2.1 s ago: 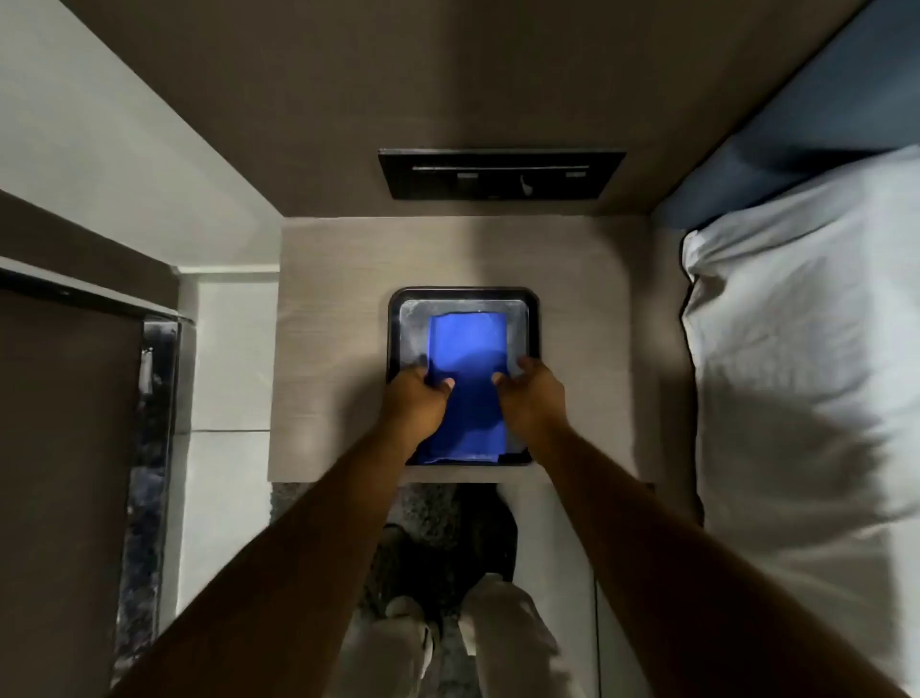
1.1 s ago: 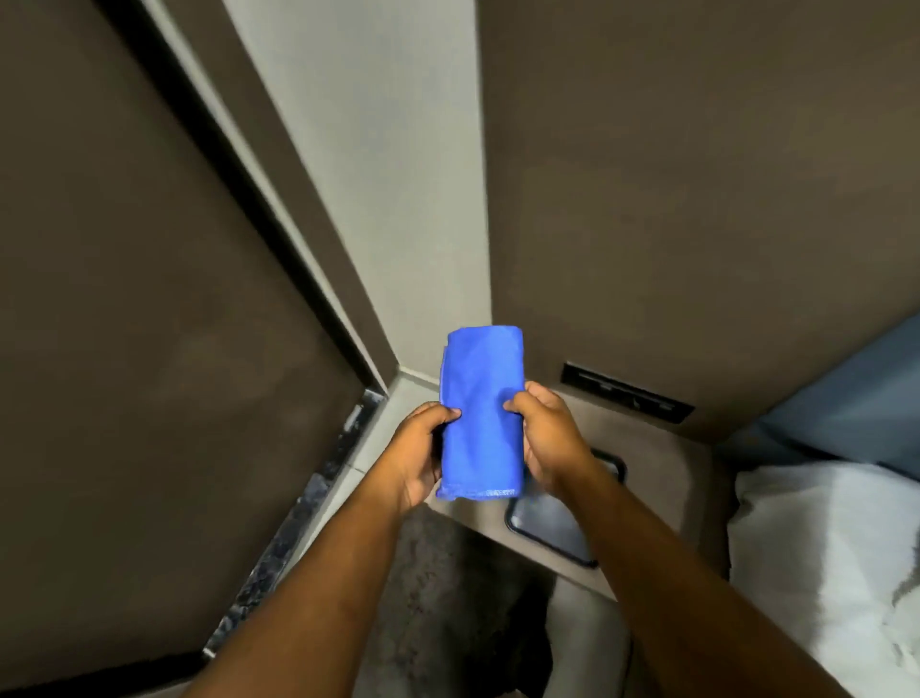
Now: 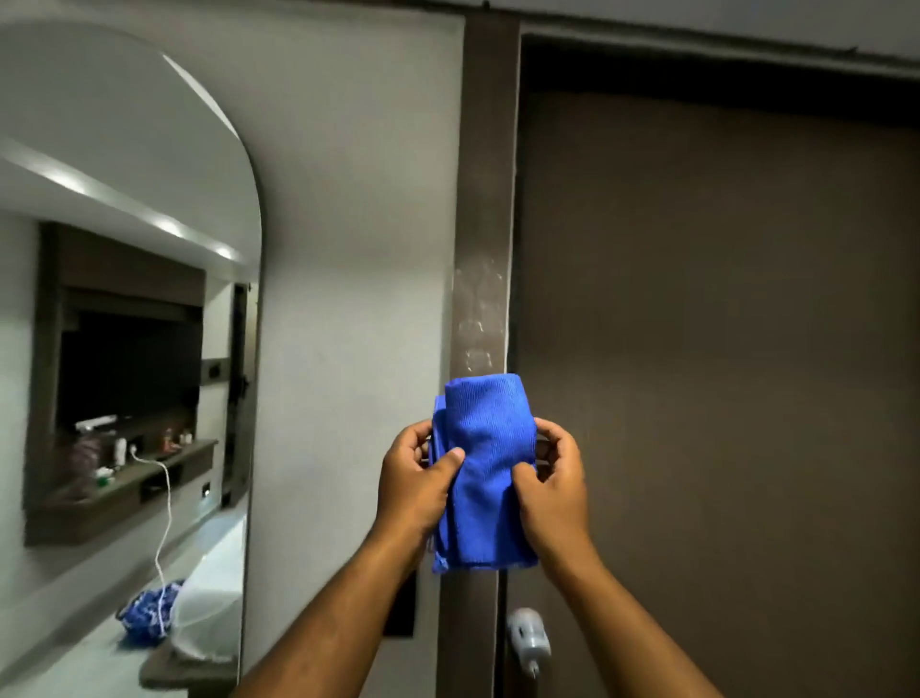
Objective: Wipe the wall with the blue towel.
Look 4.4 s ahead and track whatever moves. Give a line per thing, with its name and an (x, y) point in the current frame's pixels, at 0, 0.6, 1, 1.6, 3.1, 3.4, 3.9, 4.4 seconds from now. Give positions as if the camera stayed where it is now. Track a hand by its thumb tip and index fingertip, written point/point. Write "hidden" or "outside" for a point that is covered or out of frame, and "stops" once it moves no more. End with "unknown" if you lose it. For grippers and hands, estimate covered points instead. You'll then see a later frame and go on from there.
folded blue towel: (484, 472) (458, 421) (462, 395) (464, 283) (474, 189) (472, 176) (472, 165) (475, 279)
left hand: (457, 448)/(447, 422) (422, 387)/(412, 371) (403, 359)/(382, 317) (411, 326)/(393, 279) (428, 262)/(397, 204) (427, 251)/(394, 193) (425, 254)/(393, 196) (418, 291)/(390, 237)
right hand: (520, 463)/(524, 417) (459, 408)/(479, 386) (443, 383)/(451, 326) (453, 269)/(467, 218) (460, 171)/(484, 118) (456, 162)/(479, 109) (457, 146)/(481, 94) (463, 254)/(483, 201)

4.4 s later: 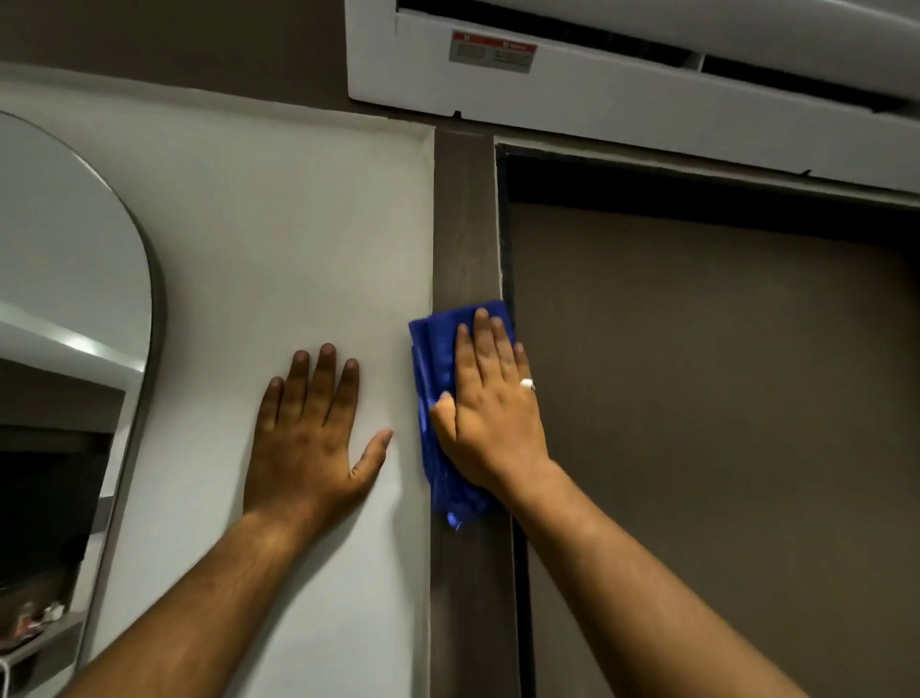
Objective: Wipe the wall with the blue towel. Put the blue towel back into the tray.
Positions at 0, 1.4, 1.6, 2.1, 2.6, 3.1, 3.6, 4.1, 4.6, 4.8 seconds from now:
folded blue towel: (463, 412) (454, 561) (469, 400) (488, 446) (469, 535) (476, 559) outside outside outside hidden
left hand: (383, 433)/(344, 359) (349, 550)/(311, 469) (350, 551)/(312, 468) (354, 550)/(317, 465) (354, 549)/(317, 468) (352, 551)/(314, 467) (352, 554)/(313, 471) outside outside unknown
right hand: (446, 379)/(468, 312) (451, 557)/(419, 483) (459, 402)/(451, 332) (475, 448)/(471, 371) (457, 535)/(445, 453) (449, 554)/(454, 474) outside/(447, 618) outside unknown

